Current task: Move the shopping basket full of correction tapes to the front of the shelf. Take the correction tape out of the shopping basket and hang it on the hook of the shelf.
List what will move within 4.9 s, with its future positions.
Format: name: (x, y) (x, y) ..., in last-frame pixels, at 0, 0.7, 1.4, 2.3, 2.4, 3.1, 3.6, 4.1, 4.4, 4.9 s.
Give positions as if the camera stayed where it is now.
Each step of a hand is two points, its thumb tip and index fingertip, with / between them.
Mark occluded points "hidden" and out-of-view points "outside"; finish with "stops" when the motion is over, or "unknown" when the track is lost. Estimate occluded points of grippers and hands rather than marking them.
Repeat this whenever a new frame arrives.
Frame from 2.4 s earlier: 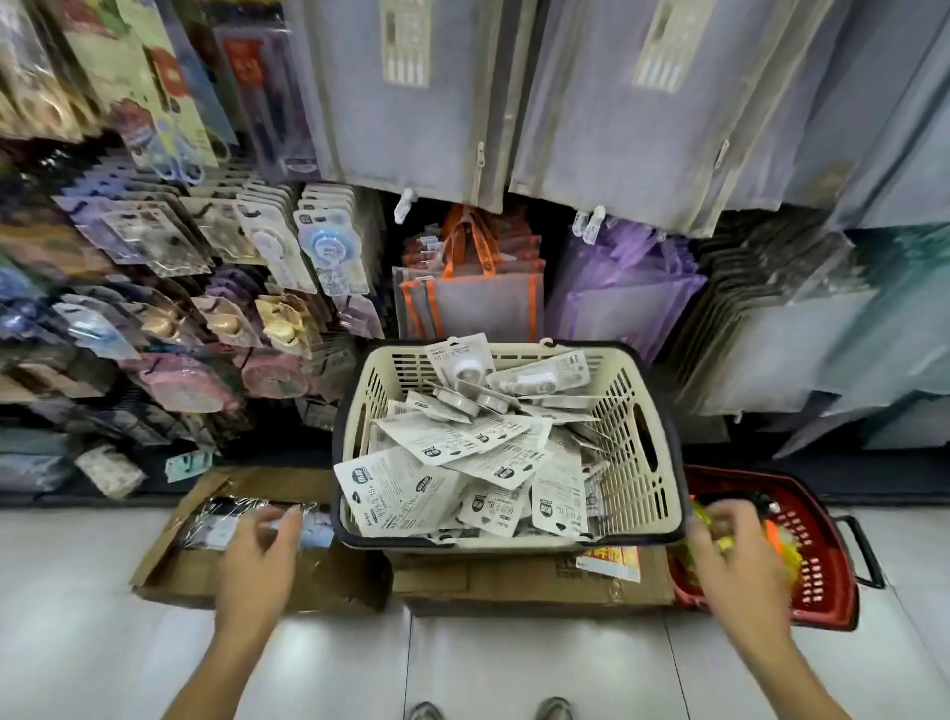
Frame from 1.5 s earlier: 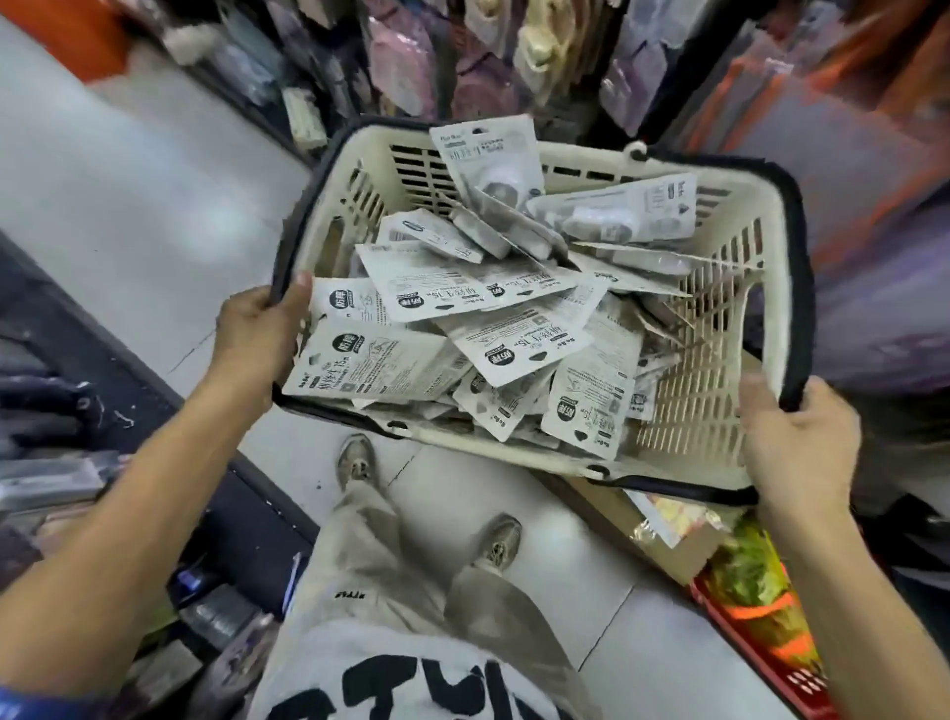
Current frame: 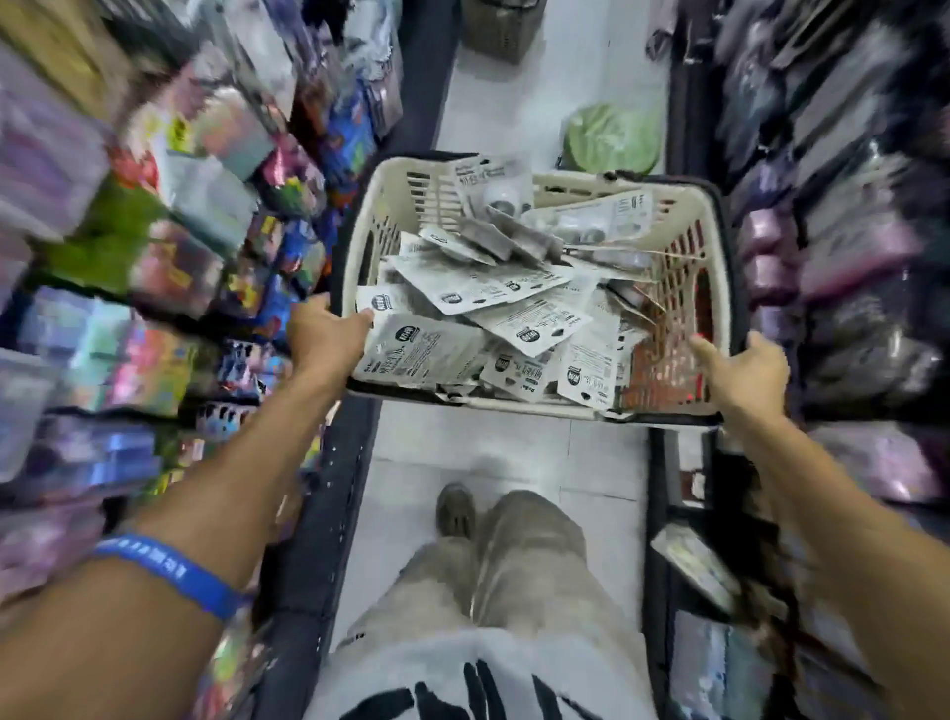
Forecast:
beige shopping basket: (537, 290) outside outside (476, 88) (484, 117) (481, 132) stops
left hand: (372, 310)/(364, 308) outside outside (475, 139)/(494, 147) (476, 163)/(498, 176) (482, 159)/(475, 174) (519, 135)/(481, 141) (477, 138)/(469, 135) (487, 145)/(465, 138) (487, 127)/(474, 128)
right hand: (688, 340)/(705, 359) outside outside (492, 40)/(494, 39) (499, 70)/(499, 70) (493, 121)/(476, 111) (486, 126)/(478, 127) (456, 117)/(455, 126) (456, 118)/(451, 112) (468, 114)/(459, 108)

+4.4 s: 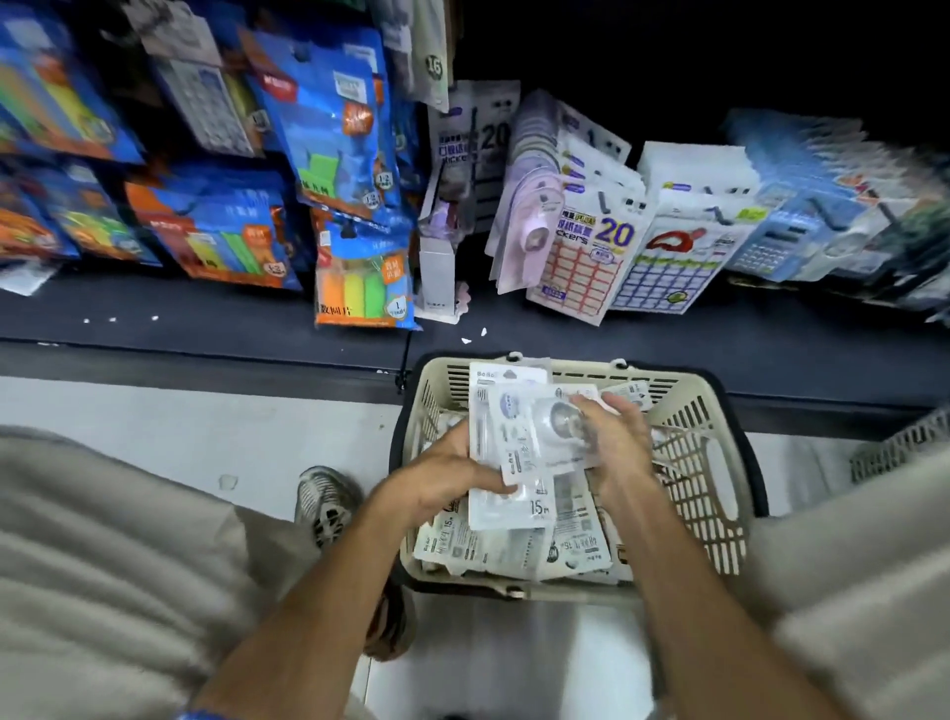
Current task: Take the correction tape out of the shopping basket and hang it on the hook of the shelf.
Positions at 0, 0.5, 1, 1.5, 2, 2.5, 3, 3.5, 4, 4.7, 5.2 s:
white correction tape pack: hidden hidden (518, 389) (523, 384) (494, 351) (519, 240) (532, 17) outside hidden hidden hidden
white correction tape pack: hidden hidden hidden hidden hidden (433, 318) outside outside outside outside hidden
white correction tape pack: hidden hidden hidden hidden hidden hidden (258, 137) (323, 145) (324, 28) outside outside
white correction tape pack: hidden hidden hidden hidden hidden hidden hidden hidden outside (322, 42) (351, 74)
left hand: (506, 495)/(512, 431) (520, 479)/(517, 440) (408, 408)/(370, 375) (433, 388)/(400, 357) (492, 362)/(493, 347) (441, 334)/(411, 291) outside (392, 20)/outside outside outside outside
right hand: (570, 404)/(590, 393) (537, 411)/(544, 382) (535, 431)/(554, 394) (551, 376)/(550, 373) (527, 318)/(520, 272) (595, 221)/(602, 194) outside outside outside outside/(434, 4) (481, 47)/(483, 11)

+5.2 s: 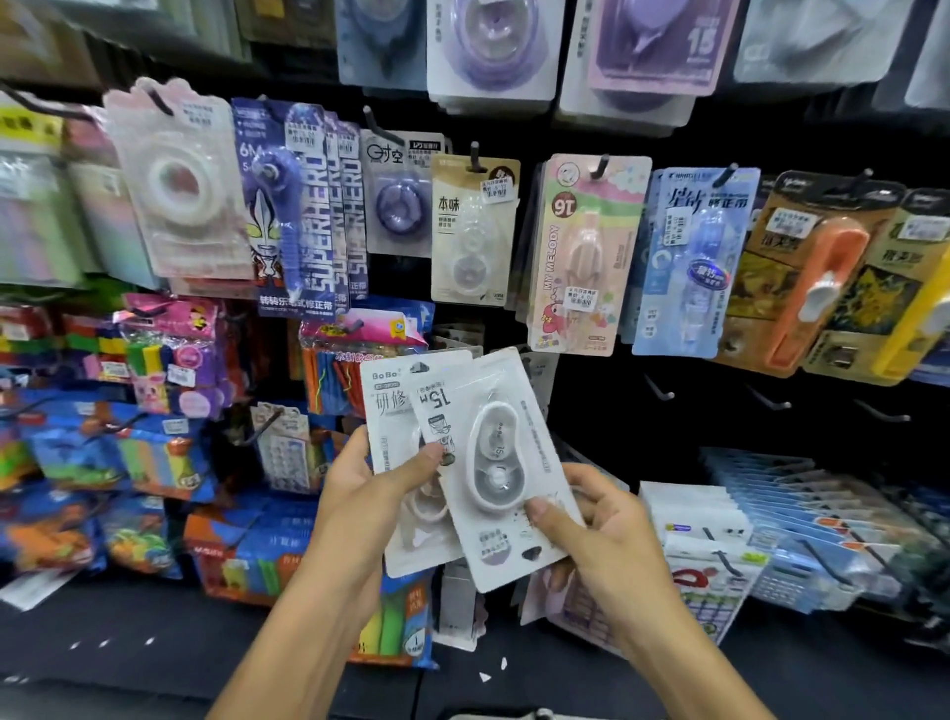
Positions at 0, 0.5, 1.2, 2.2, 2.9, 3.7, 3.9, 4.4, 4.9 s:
white correction tape pack: (497, 468) (505, 531) (549, 472) (523, 361) hidden hidden hidden hidden hidden
white correction tape pack: (408, 453) (469, 415) (394, 444) (538, 468) (515, 384) stops
white correction tape pack: hidden hidden hidden hidden hidden outside outside outside (592, 683)
left hand: (444, 452)/(427, 416) (478, 462)/(489, 443) (371, 411)/(378, 396) (477, 395)/(462, 353) (462, 464)/(443, 402) outside outside outside outside/(570, 703)
right hand: (524, 502)/(525, 482) (496, 438)/(527, 433) (558, 463)/(576, 413) (546, 488)/(565, 450) (546, 514)/(543, 487) outside outside outside outside/(604, 676)

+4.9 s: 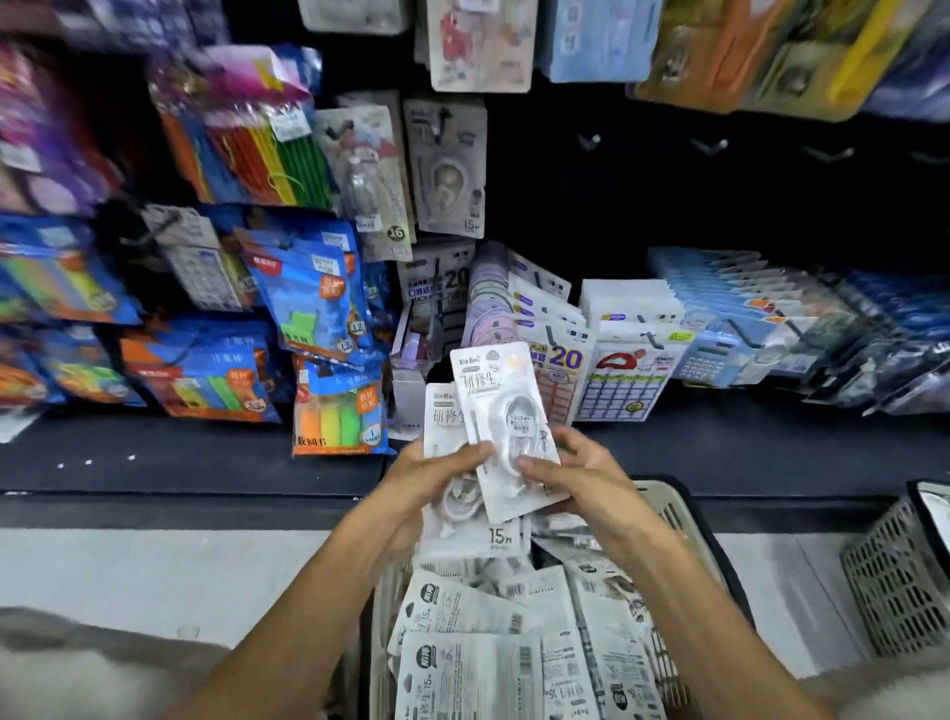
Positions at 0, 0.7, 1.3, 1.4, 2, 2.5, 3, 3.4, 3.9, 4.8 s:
white correction tape pack: (508, 430) (456, 219) hidden hidden hidden hidden hidden hidden hidden hidden
white correction tape pack: (460, 482) (173, 146) (299, 117) (325, 95) outside outside hidden hidden hidden hidden
white correction tape pack: hidden hidden (366, 321) (363, 271) (381, 241) (472, 253) (447, 215) stops
left hand: (494, 466)/(491, 449) (291, 199)/(255, 169) (378, 204)/(355, 183) (352, 206)/(337, 179) (351, 181)/(339, 147) (381, 177)/(368, 135) (386, 256)/(381, 228) (418, 553)/(437, 526) (401, 597)/(403, 574) (458, 490)/(442, 465)
right hand: (515, 460)/(523, 429) (481, 242)/(500, 190) (405, 220)/(419, 201) (436, 214)/(451, 196) (385, 231)/(419, 178) (471, 250)/(463, 187) (476, 311)/(468, 268) (513, 610)/(495, 574) (475, 710)/(462, 644) (501, 551)/(468, 508)

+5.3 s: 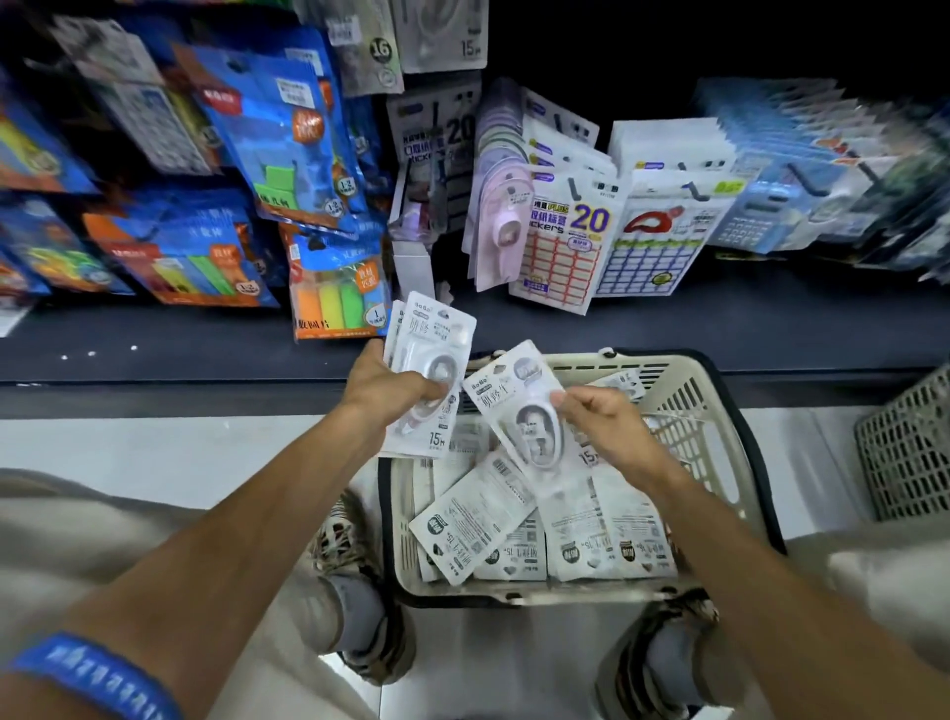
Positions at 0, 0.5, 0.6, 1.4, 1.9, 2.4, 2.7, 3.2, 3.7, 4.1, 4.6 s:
white correction tape pack: hidden hidden hidden (535, 492) (538, 500) (537, 355) (495, 74) outside hidden hidden hidden
white correction tape pack: hidden hidden hidden (488, 359) (448, 350) (410, 248) outside outside outside outside hidden
left hand: (447, 387)/(417, 350) (464, 365)/(442, 339) (453, 362)/(428, 335) (443, 321)/(425, 301) (457, 351)/(450, 323) (441, 256)/(417, 213) outside outside outside outside (321, 22)/outside
right hand: (547, 397)/(533, 410) (505, 427)/(492, 412) (524, 511)/(479, 463) (520, 369)/(508, 376) (564, 461)/(533, 417) (568, 348)/(560, 374) (550, 58)/(535, 132) outside outside outside outside

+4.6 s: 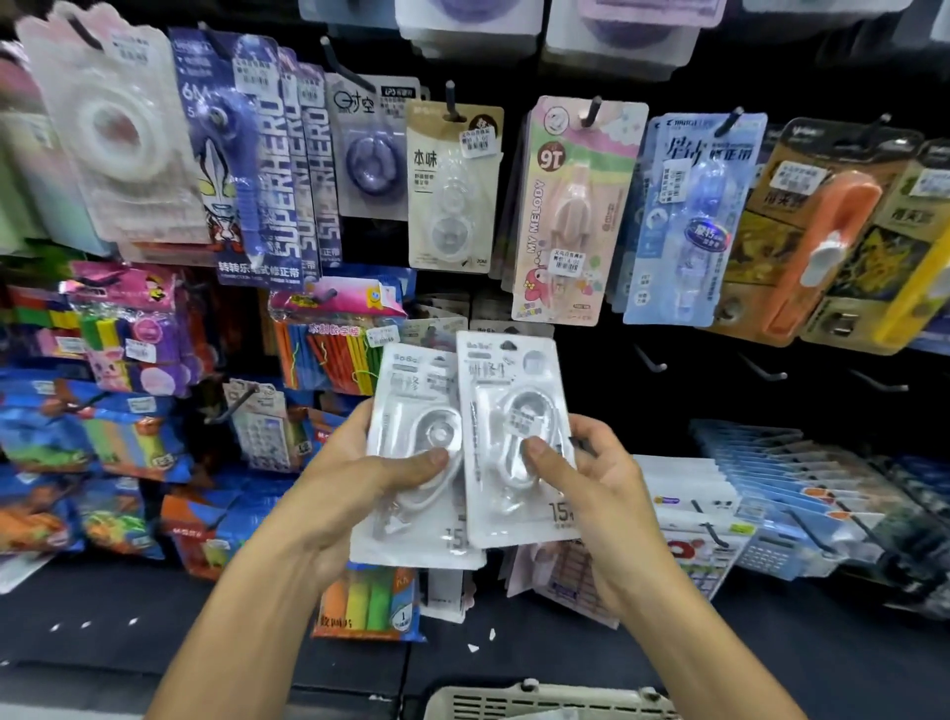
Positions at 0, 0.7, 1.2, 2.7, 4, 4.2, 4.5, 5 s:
white correction tape pack: (518, 438) (525, 364) hidden hidden hidden hidden hidden hidden
white correction tape pack: (419, 457) (459, 442) (534, 431) hidden hidden hidden hidden hidden
white correction tape pack: hidden (429, 560) (396, 433) (505, 451) stops
white correction tape pack: hidden hidden hidden outside (468, 706) (479, 717) (469, 713) hidden
left hand: (449, 473)/(430, 404) (475, 440)/(443, 399) (392, 397)/(378, 370) (478, 671)/(482, 638) outside/(476, 710) outside/(487, 717) (491, 717)/(497, 708) outside
right hand: (525, 443)/(539, 419) (480, 431)/(497, 411) (551, 417)/(559, 401) outside/(555, 700) outside outside outside outside

